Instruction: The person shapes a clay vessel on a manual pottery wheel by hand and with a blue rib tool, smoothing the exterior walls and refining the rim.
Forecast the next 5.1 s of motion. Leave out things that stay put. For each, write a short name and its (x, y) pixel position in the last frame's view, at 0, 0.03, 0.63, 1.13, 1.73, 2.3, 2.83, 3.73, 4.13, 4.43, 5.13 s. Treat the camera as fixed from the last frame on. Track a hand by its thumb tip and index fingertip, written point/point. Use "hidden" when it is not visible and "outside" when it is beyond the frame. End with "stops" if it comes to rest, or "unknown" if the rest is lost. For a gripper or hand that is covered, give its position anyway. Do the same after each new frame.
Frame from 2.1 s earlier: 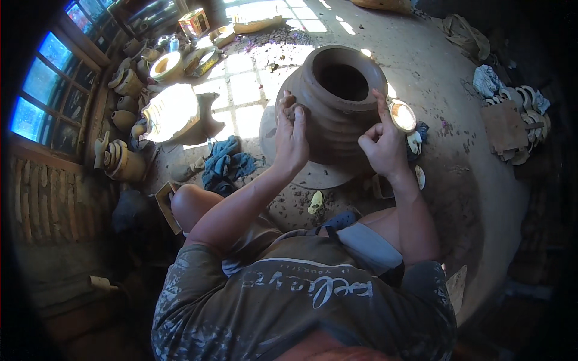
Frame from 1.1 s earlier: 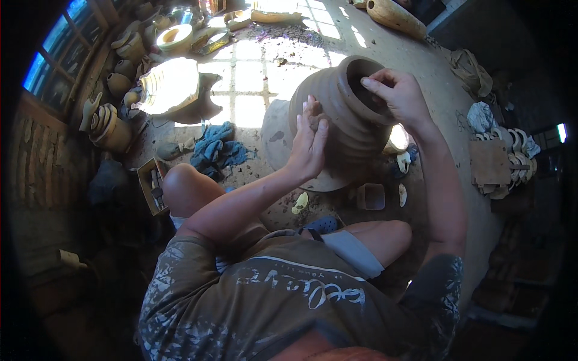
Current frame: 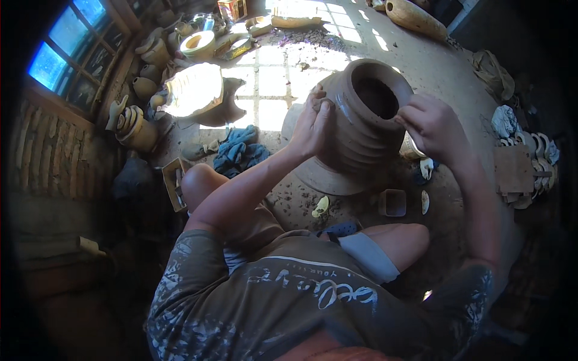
ribbed clay pot: (359, 119) (360, 120) (369, 115) (377, 121) (363, 120) (367, 119) (363, 117) (373, 116) (379, 117) stops
round pottery wheel: (332, 162) (332, 163) (338, 164) (338, 164) (338, 164) (338, 164) (338, 164) (343, 169) (356, 171) stops
small lump of clay: (319, 99) (319, 99) (364, 179) (328, 66) (368, 52) (386, 55) (365, 48) (339, 53) (309, 51) (316, 82) (314, 87)
left hand: (326, 102)/(327, 91) (326, 103)/(327, 92) (375, 164)/(371, 180) (346, 65)/(342, 69) (374, 59)/(356, 52) (389, 64)/(382, 57) (371, 56)/(365, 50) (349, 50)/(329, 45) (317, 54)/(316, 51) (324, 83)/(323, 76) (325, 88)/(319, 81)
right hand: (396, 121)/(402, 118) (399, 122)/(402, 118) (378, 182)/(378, 163) (394, 153)/(403, 144) (368, 124)/(371, 119) (379, 135)/(378, 128) (419, 127)/(424, 121) (391, 132)/(395, 134) (342, 145)/(339, 152) (414, 134)/(405, 130) (322, 151)/(328, 145)

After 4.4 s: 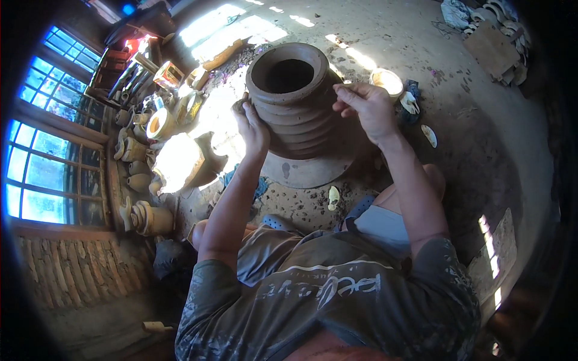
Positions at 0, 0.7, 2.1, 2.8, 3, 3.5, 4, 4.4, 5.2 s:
ribbed clay pot: (294, 99) (296, 101) (290, 109) (280, 110) (279, 111) (279, 111) (291, 106) (285, 110) (281, 118)
round pottery wheel: (303, 161) (303, 156) (291, 170) (285, 170) (283, 170) (284, 171) (288, 168) (284, 171) (277, 176)
small lump of clay: (241, 106) (243, 111) (247, 86) (254, 93) (254, 91) (251, 78) (252, 75) (252, 75) (253, 93)
left hand: (246, 103)/(245, 96) (250, 106)/(245, 102) (253, 84)/(250, 86) (261, 92)/(257, 94) (262, 91)/(255, 92) (255, 79)/(254, 77) (255, 79)/(256, 75) (257, 77)/(260, 72) (257, 95)/(254, 94)
right hand: (341, 87)/(335, 89) (270, 160)/(272, 152) (338, 92)/(351, 92) (282, 114)/(279, 107) (273, 108)/(278, 110) (286, 111)/(283, 109) (335, 87)/(329, 82) (317, 99)/(323, 74) (273, 102)/(279, 80)

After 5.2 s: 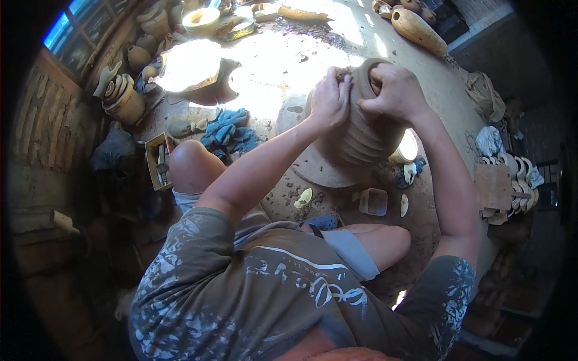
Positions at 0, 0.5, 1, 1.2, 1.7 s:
ribbed clay pot: (359, 116) (370, 117) (372, 115) stops
round pottery wheel: (325, 157) (337, 159) (336, 163) (335, 164) (332, 161)
small lump of clay: (342, 73) (319, 81) (337, 75) (337, 71) (337, 65)
left hand: (347, 78)/(340, 74) (326, 85)/(329, 79) (345, 79)/(342, 71) (344, 77)/(342, 72) (347, 66)/(343, 65)
right hand: (364, 99)/(382, 90) (373, 96)/(387, 94) (377, 178)/(377, 171) (376, 171)/(377, 166) (373, 126)/(380, 124)

